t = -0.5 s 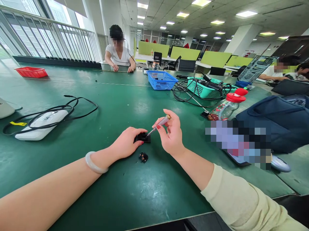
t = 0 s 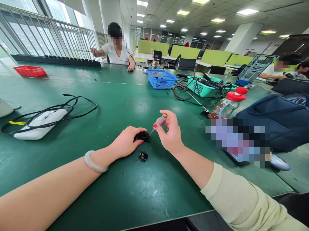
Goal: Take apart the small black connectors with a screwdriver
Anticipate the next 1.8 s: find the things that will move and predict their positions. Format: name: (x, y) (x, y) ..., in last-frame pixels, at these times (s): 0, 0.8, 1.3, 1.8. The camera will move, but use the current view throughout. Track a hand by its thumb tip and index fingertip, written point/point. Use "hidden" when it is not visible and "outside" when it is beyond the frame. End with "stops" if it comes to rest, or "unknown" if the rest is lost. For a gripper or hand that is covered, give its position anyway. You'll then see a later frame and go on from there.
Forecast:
left hand: (142, 140)/(147, 131) (143, 141)/(147, 132) (142, 139)/(148, 131) (134, 131)/(138, 128)
right hand: (156, 125)/(161, 113) (153, 127)/(157, 127) (153, 128)/(153, 115) (161, 122)/(166, 113)

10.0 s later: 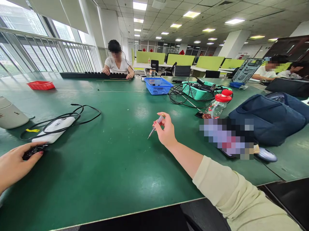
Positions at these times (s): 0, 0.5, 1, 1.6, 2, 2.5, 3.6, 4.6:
small black connector housing: hidden hidden (72, 147) (144, 141) stops
right hand: (155, 122)/(158, 115) (155, 122)/(157, 115) (152, 123)/(154, 117) (158, 120)/(163, 118) (156, 122)/(161, 114) (154, 123)/(160, 114) (156, 122)/(159, 107) (156, 122)/(158, 109)

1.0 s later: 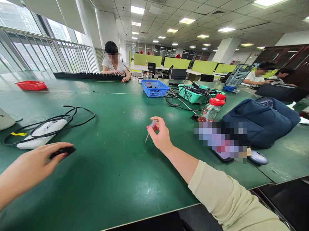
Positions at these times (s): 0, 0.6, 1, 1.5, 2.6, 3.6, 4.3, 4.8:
small black connector housing: (64, 151) (140, 145) stops
left hand: (63, 150)/(69, 145) (139, 147)/(145, 139) (140, 148)/(142, 142) stops
right hand: (148, 127)/(151, 120) (155, 124)/(159, 121) (153, 126)/(158, 118) (150, 127)/(157, 118) (153, 126)/(156, 111) (152, 126)/(155, 112) (151, 127)/(153, 113) (153, 122)/(158, 115)

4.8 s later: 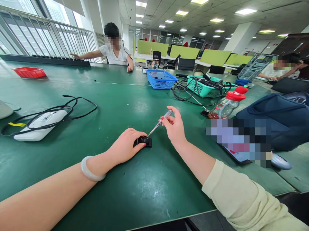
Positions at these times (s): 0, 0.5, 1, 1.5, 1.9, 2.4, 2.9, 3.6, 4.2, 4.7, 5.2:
small screwdriver with clear handle: (160, 122) (158, 123) (158, 124) (161, 123) (162, 123) (163, 124) (162, 123) (161, 125) (160, 128) (159, 131) (161, 126)
right hand: (161, 116)/(166, 108) (157, 119)/(163, 111) (160, 119)/(162, 113) (165, 117)/(168, 110) (165, 115)/(168, 111) (165, 115)/(169, 110) (166, 115)/(171, 111) (162, 117)/(166, 112) (161, 120)/(163, 118) (158, 119)/(161, 116) (160, 123)/(162, 112)

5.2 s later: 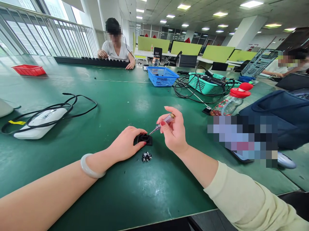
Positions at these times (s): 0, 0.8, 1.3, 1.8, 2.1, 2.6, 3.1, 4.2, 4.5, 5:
small screwdriver with clear handle: (162, 124) (157, 128) (158, 126) (158, 125) (157, 126) (156, 124) (155, 125) (151, 129) (156, 125) (157, 129)
right hand: (161, 121)/(164, 109) (156, 127)/(152, 115) (158, 127)/(159, 112) (157, 126)/(158, 112) (157, 127)/(156, 115) (154, 124)/(155, 111) (151, 126)/(153, 116) (151, 132)/(143, 126) (155, 127)/(152, 116) (155, 130)/(151, 120)

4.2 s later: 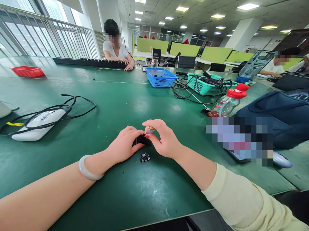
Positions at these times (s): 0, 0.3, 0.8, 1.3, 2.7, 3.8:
small screwdriver with clear handle: (149, 130) (154, 126) (155, 130) (157, 130) (163, 124) (159, 121)
small black connector housing: (144, 141) (143, 139) (145, 139) (145, 140) (142, 139) (133, 146)
left hand: (144, 144)/(146, 137) (144, 143)/(146, 135) (143, 143)/(147, 136) (145, 144)/(148, 136) (129, 134)/(135, 130) (133, 143)/(139, 142)
right hand: (150, 133)/(142, 127) (154, 128)/(151, 117) (154, 131)/(150, 121) (155, 131)/(153, 121) (161, 125)/(163, 114) (154, 125)/(154, 114)

